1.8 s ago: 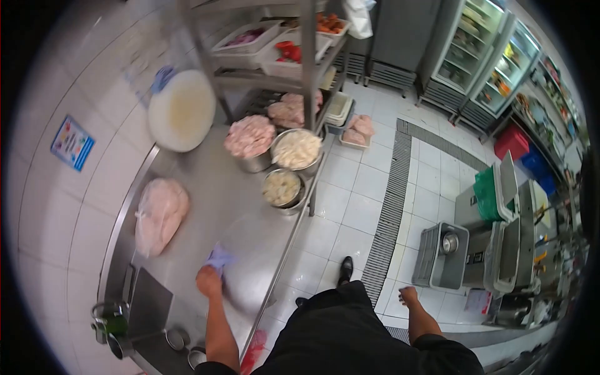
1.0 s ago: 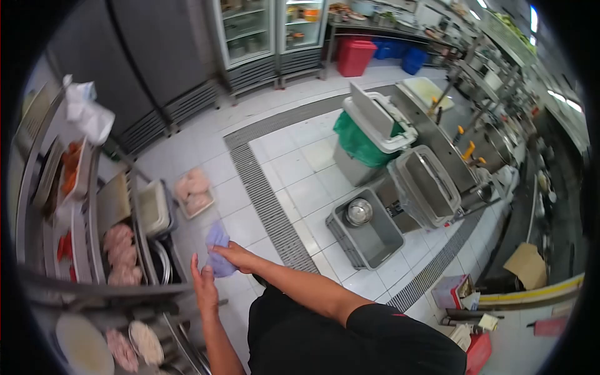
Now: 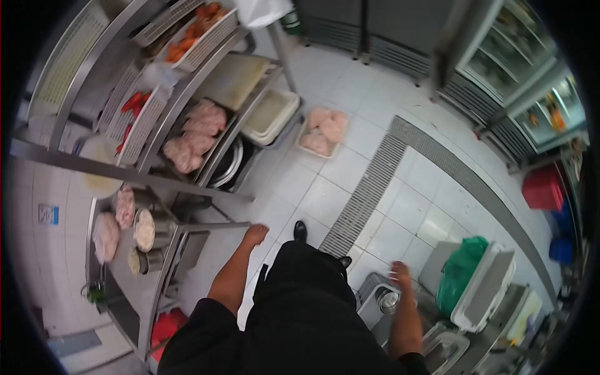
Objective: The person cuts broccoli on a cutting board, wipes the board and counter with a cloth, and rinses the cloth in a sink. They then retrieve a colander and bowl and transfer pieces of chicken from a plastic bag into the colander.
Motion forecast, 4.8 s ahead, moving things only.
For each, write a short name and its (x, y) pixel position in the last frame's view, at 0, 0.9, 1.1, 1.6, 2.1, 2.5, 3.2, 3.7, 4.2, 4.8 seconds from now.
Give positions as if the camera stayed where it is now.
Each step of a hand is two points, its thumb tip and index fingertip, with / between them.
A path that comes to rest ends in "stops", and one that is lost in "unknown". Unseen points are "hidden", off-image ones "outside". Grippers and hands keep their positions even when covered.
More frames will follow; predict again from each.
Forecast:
large steel basin: (226, 164) (232, 158) (232, 158) (232, 154) (231, 163) (233, 166) (269, 181) (275, 139) (242, 84) (218, 84)
wide-rimmed steel bowl: hidden hidden hidden hidden hidden hidden (263, 171) (324, 115) (388, 129) (333, 171)
left hand: (266, 226)/(265, 235) (240, 164)/(230, 159) (238, 164)/(226, 157) (240, 162)/(233, 159) (220, 177)/(220, 181) (226, 178)/(226, 179) (260, 213)/(259, 210) (252, 160)/(251, 157) (216, 114)/(216, 113) (252, 154)/(254, 157)
right hand: (391, 267)/(392, 264) (309, 197)/(311, 196) (288, 174)/(291, 173) (274, 180)/(276, 182) (260, 176)/(263, 179) (264, 178)/(266, 181) (285, 158)/(293, 137) (351, 96)/(358, 91) (413, 149)/(416, 150) (358, 180)/(359, 183)

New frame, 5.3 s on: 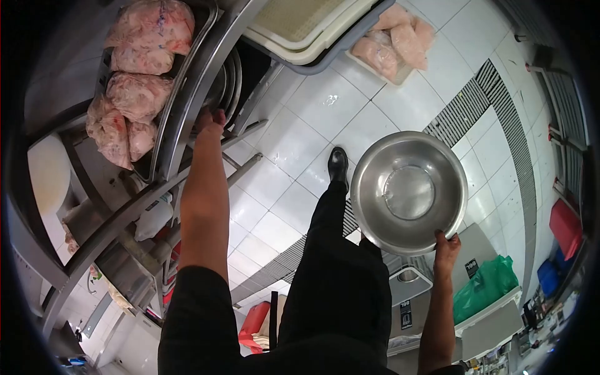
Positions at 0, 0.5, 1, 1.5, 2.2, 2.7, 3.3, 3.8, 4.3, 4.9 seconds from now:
wide-rimmed steel bowl: (409, 193) (402, 189) (397, 210) (331, 236) (323, 233) (323, 231) (367, 224) (361, 218) (362, 206) (303, 175)
small steel bowl: (214, 89) (215, 105) (238, 257) (183, 224) (166, 205) (156, 193) stops
steel colander: hidden hidden hidden hidden hidden (209, 106) (219, 94) (223, 96) (228, 112) (214, 150)
left hand: (202, 105)/(210, 106) (214, 137)/(216, 131) (253, 271)/(257, 267) (185, 223)/(187, 219) (167, 204)/(170, 202) (255, 206)/(255, 205) (239, 120)/(229, 110) (224, 123)/(220, 118) (206, 137)/(205, 133) (148, 190)/(165, 193)
right hand: (438, 232)/(439, 233) (437, 227)/(438, 229) (434, 240)/(434, 238) (355, 264)/(360, 260) (345, 264)/(350, 262) (348, 261)/(351, 259) (389, 258)/(390, 256) (390, 253)/(389, 253) (392, 239)/(392, 233) (315, 187)/(315, 185)

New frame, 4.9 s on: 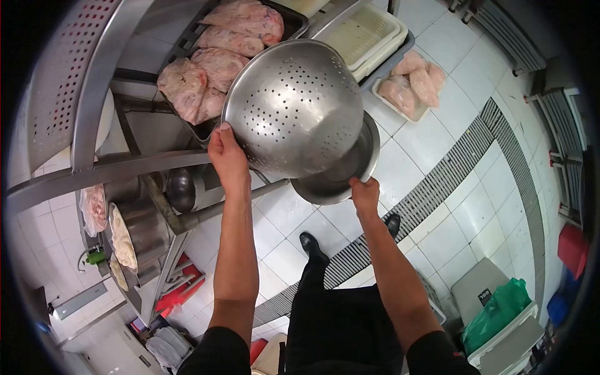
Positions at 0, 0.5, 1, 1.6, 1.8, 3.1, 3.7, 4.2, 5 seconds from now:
wide-rimmed steel bowl: (343, 169) (340, 151) (397, 223) (98, 312) (81, 298) (130, 271) (90, 256) (107, 226) (115, 236)
steel colander: (292, 109) (264, 250) (176, 363) (119, 317) (128, 294) (116, 277) (78, 267) (85, 214) (93, 217)
large plastic bag of chicken: (93, 208) (93, 208) (93, 208) (93, 208) (93, 208) (93, 210) (102, 211) (125, 255) (119, 276)
left hand: (224, 124)/(236, 135) (232, 275)/(226, 286) outside (142, 328)/(132, 328) (144, 318)/(146, 313) (82, 238)/(80, 231) (97, 240)/(97, 239) (128, 294)/(128, 295) (115, 305)/(114, 302)
right hand: (353, 179)/(352, 180) (358, 177)/(359, 173) (441, 268)/(444, 256) (108, 336)/(106, 328) (94, 319)/(93, 312) (127, 277)/(128, 268) (103, 289)/(101, 278) (99, 221)/(101, 211) (128, 298)/(130, 296)

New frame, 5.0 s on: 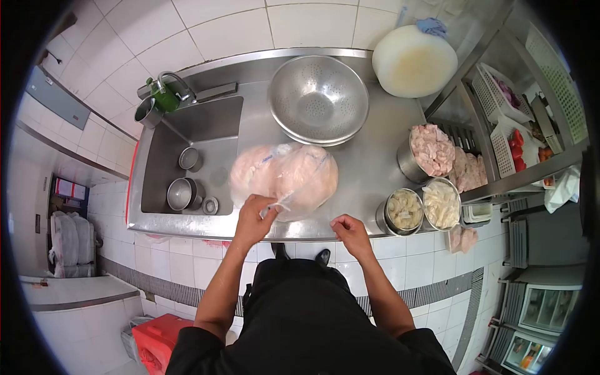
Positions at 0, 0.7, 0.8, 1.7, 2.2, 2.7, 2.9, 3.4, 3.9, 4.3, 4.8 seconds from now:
wide-rimmed steel bowl: (317, 142) (317, 142) (317, 142) (317, 142) (317, 142) (317, 142) (317, 142) (317, 142) (312, 142) (297, 160) hidden
steel colander: (319, 98) (319, 98) (319, 98) (319, 98) (319, 98) (319, 98) (319, 98) (319, 98) (316, 99) (300, 113) (301, 129)
large plastic bag of chicken: (284, 178) (277, 183) (273, 183) (277, 186) (280, 186) (271, 183) (273, 187) (274, 186) (278, 187) (282, 202) (282, 202)
small clear plastic chicken bag: hidden hidden hidden hidden hidden hidden hidden (307, 178) (304, 175) (321, 160) (318, 122)
pile of raw chicken pieces: hidden hidden hidden hidden hidden hidden hidden (307, 178) (304, 175) (320, 159) (318, 122)
left hand: (278, 210)/(276, 203) (260, 185)/(261, 173) (267, 170)/(269, 158) (277, 187)/(272, 185) (253, 189)/(252, 183) (283, 175)/(287, 167) (297, 205)/(310, 173) (300, 193)/(312, 165) (285, 133)/(287, 118) (276, 158)/(276, 151) (274, 173)/(277, 163)
right hand: (332, 225)/(331, 225) (293, 166)/(294, 162) (288, 163)/(288, 159) (321, 172)/(331, 178) (345, 181)/(347, 182) (341, 181)/(346, 171) (304, 194)/(312, 173) (303, 192)/(317, 167) (308, 196)/(315, 180) (334, 168)/(343, 156) (333, 117)/(338, 111)

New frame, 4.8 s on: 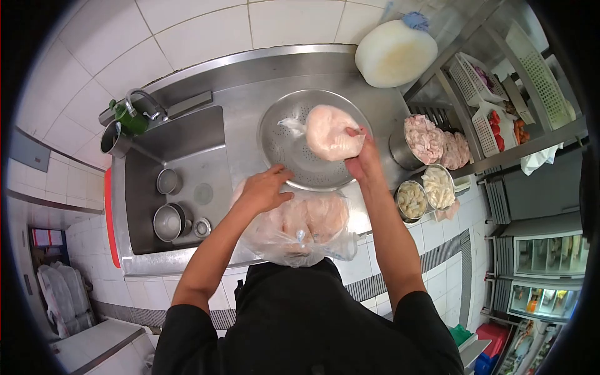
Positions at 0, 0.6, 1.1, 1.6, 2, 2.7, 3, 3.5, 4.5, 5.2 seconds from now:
steel colander: (311, 140) (322, 132) stops
small clear plastic chicken bag: (332, 132) (320, 139) (315, 152) (316, 152) (321, 149) (318, 128) (331, 117) (336, 121) (367, 96) (381, 150)
pile of raw chicken pieces: (332, 132) (315, 142) (308, 158) (310, 159) (314, 156) (308, 134) (318, 129) (323, 141) (314, 140) (314, 140)
left hand: (291, 191)/(291, 179) (320, 145)/(305, 126) (314, 149)/(311, 135) (308, 150)/(303, 138) (315, 146)/(304, 132) (304, 109)/(305, 107) (323, 87)/(327, 94) (331, 67)/(336, 85) (297, 87)/(299, 83) (264, 227)/(253, 195)
right hand: (349, 127)/(351, 118) (324, 153)/(331, 128) (323, 153)/(331, 138) (326, 142)/(324, 133) (336, 136)/(333, 129) (330, 111)/(330, 100) (334, 89)/(333, 85) (340, 73)/(337, 94) (384, 89)/(377, 87) (368, 159)/(365, 157)

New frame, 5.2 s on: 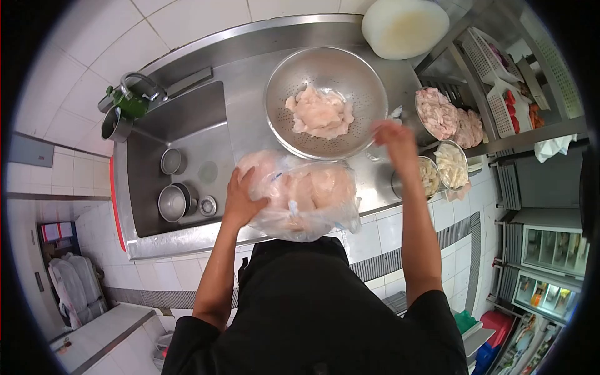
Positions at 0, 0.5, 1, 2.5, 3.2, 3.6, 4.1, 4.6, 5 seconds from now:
large plastic bag of chicken: (297, 195) (288, 193) (278, 194) (268, 194) (274, 193) (276, 192) (283, 194) (282, 196) (281, 199)
left hand: (266, 203)/(254, 170) (255, 208)/(255, 175) (241, 200)/(239, 176) (248, 366)/(279, 350) (253, 184)/(262, 175) (244, 179)/(243, 175) (272, 192)/(259, 199) (266, 169)/(259, 167) (266, 164)/(263, 164)
right hand: (377, 131)/(373, 129) (281, 198)/(279, 173) (267, 182)/(266, 164) (311, 228)/(312, 222) (300, 201)/(303, 192) (254, 189)/(261, 188) (284, 154)/(292, 159) (283, 170)/(276, 168) (279, 179)/(271, 173)

